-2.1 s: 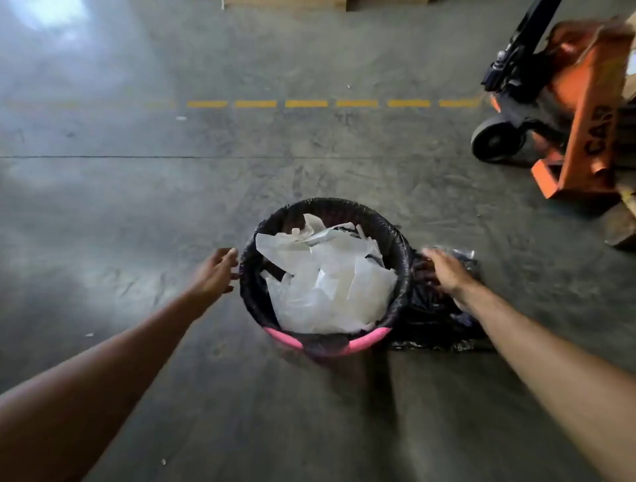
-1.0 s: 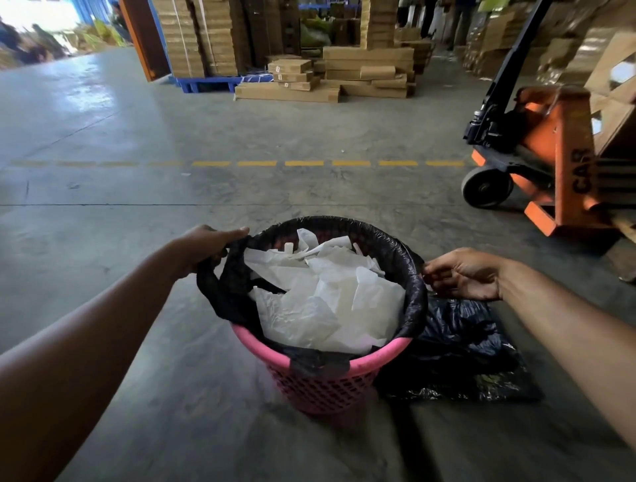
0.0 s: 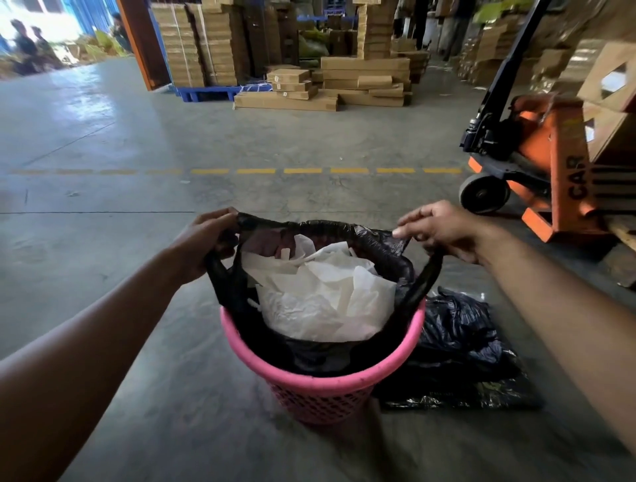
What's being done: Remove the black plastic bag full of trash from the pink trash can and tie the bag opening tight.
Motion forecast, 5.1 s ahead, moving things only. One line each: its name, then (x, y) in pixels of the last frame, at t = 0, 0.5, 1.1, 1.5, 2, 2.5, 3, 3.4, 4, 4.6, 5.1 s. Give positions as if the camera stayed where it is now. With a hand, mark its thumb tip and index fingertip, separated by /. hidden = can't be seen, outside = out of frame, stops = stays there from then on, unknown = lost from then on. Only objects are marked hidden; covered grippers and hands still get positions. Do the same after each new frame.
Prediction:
black plastic bag filled with white paper: (320, 293) (319, 295) (321, 302) (326, 316) (324, 316) (322, 315) (318, 322) (331, 325) (324, 319) stops
left hand: (243, 217)/(244, 225) (237, 203)/(237, 211) (193, 207)/(218, 215) (341, 270)/(348, 231) (344, 244)/(362, 248) (329, 234)/(352, 251) (331, 233)/(333, 256) (344, 270)/(339, 274) (325, 256)/(322, 257) (280, 287)/(268, 294) (312, 258)/(314, 287)
right hand: (393, 240)/(399, 234) (411, 224)/(408, 223) (438, 213)/(431, 220) (344, 241)/(353, 247) (358, 230)/(346, 219) (356, 238)/(353, 235) (342, 287)/(342, 285) (353, 244)/(320, 237) (346, 265)/(346, 260) (383, 291)/(385, 291) (379, 277)/(377, 277)

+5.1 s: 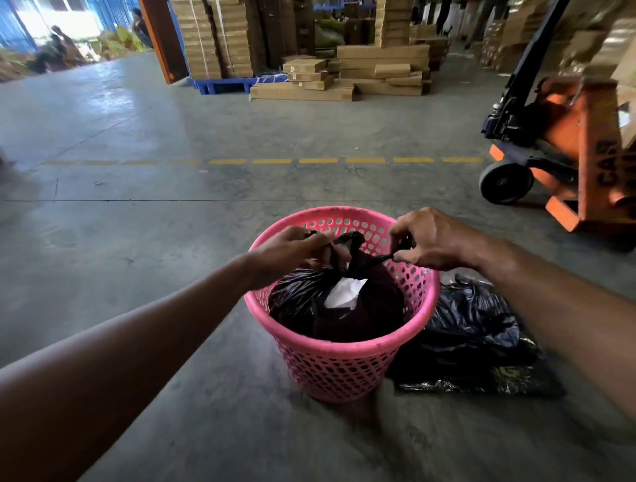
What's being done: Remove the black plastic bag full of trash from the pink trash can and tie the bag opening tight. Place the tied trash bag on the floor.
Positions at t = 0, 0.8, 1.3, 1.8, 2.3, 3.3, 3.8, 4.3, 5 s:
black plastic bag filled with white paper: (338, 295) (346, 297) (339, 302) (337, 303) (340, 299) (359, 288) (313, 128) outside outside
left hand: (331, 236)/(332, 265) (345, 243)/(350, 256) (337, 239)/(348, 244) (335, 253)/(354, 223) (323, 255)/(330, 248) (348, 228)/(336, 217) unknown
right hand: (396, 257)/(395, 256) (364, 249)/(356, 239) (355, 276)/(350, 273) (354, 271)/(342, 238) (379, 268)/(379, 265) (419, 249)/(421, 250) (407, 129)/(383, 157) (129, 181)/(149, 221) outside/(66, 380)

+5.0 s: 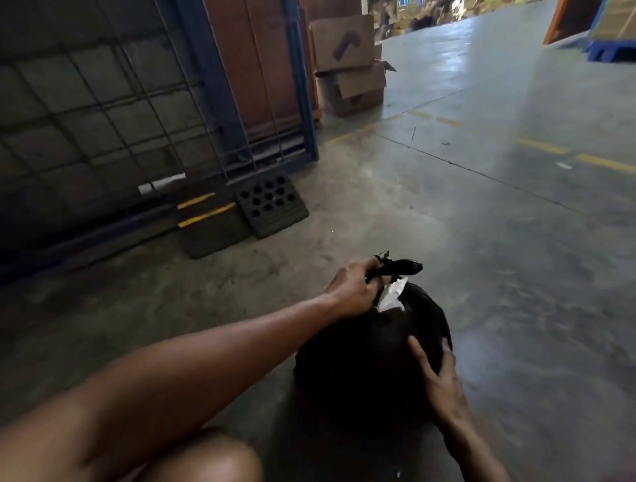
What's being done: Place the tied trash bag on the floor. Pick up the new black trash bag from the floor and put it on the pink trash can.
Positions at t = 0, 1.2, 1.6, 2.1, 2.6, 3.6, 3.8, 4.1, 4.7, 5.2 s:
black plastic bag filled with white paper: (373, 358) (253, 210) (262, 210) hidden hidden hidden hidden hidden hidden hidden
left hand: (387, 276)/(387, 274) (266, 210)/(264, 199) (411, 207)/(416, 199) outside outside unknown
right hand: (413, 344)/(440, 335) (276, 229)/(286, 211) (444, 205)/(448, 208) unknown

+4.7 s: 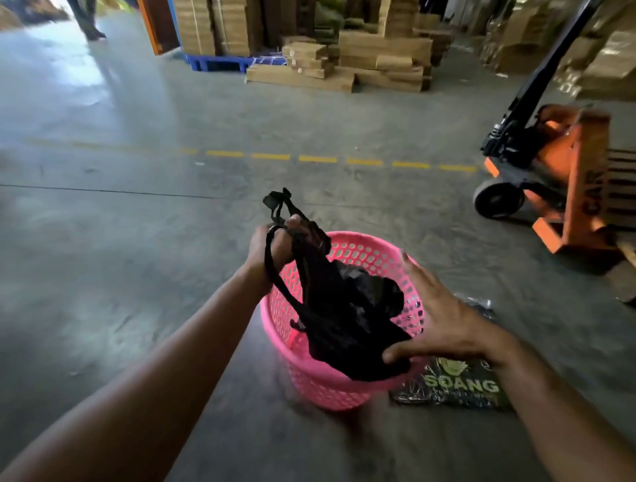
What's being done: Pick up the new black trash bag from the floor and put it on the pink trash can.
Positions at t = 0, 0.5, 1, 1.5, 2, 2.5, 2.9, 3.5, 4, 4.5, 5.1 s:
empty black trash bag: (348, 313) (346, 314) (350, 316) (350, 308) (358, 318) (350, 351) (348, 326) (348, 328) (347, 316) stops
left hand: (304, 222)/(307, 235) (267, 227)/(272, 244) (265, 224)/(262, 233) (238, 271)/(239, 271) (241, 338)/(244, 292) (234, 389)/(228, 325) (256, 266)/(264, 266) (300, 276)/(290, 258) (294, 239)/(287, 243) (295, 239)/(288, 247) (272, 304)/(269, 311)
right hand: (384, 361)/(398, 253) (405, 278)/(406, 272) (431, 254)/(432, 220) (478, 275)/(478, 278) (495, 302)/(498, 267) (459, 395)/(468, 333) (441, 277)/(438, 285) (388, 283)/(383, 266) (401, 252)/(406, 255) (391, 253)/(395, 255) (429, 320)/(427, 325)

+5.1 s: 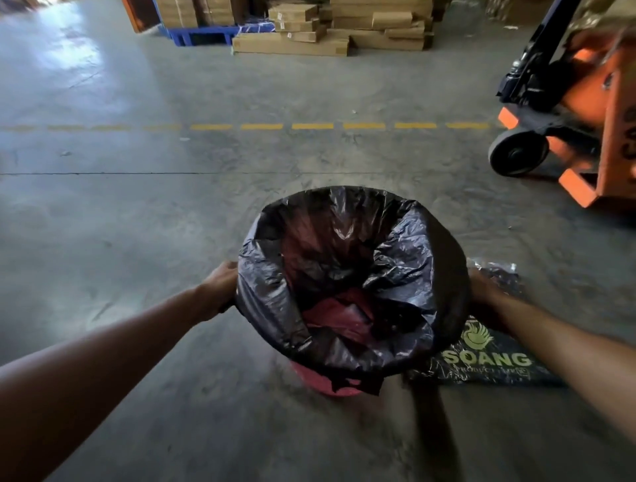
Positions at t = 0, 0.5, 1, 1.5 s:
pink mesh trash can: (343, 313) (343, 313) (349, 292) (355, 317)
left hand: (258, 277)/(257, 286) (243, 219)/(254, 233) (258, 267)/(258, 250) (258, 268)/(256, 252)
right hand: (448, 287)/(446, 292) (479, 222)/(457, 245) (437, 249)/(431, 245) (434, 247)/(429, 239)

